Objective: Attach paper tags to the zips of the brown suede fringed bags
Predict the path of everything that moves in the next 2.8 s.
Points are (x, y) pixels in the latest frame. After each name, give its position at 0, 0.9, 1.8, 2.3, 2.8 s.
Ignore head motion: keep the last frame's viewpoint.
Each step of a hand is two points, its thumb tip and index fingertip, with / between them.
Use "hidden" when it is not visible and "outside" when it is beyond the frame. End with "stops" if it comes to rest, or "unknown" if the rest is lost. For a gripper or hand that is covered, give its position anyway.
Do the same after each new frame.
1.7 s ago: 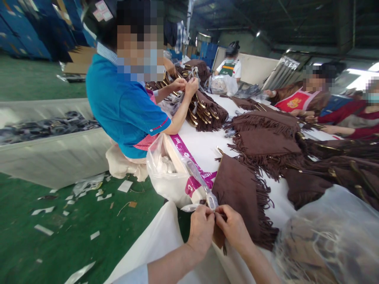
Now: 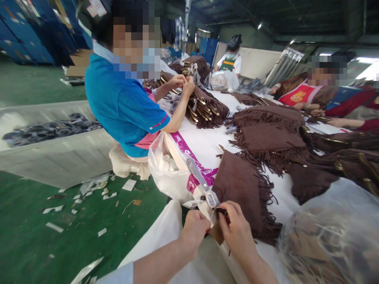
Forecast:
brown paper tag with string: (217, 232) (211, 230) (212, 223) (203, 217) (206, 214)
left hand: (209, 227)/(209, 226) (210, 226)/(213, 228) (202, 215)/(200, 212) (201, 213)/(196, 210) (203, 207)/(198, 205)
right hand: (223, 214)/(219, 208) (209, 231)/(207, 238) (213, 235)/(209, 234) (203, 212)/(200, 211) (206, 208)/(199, 209)

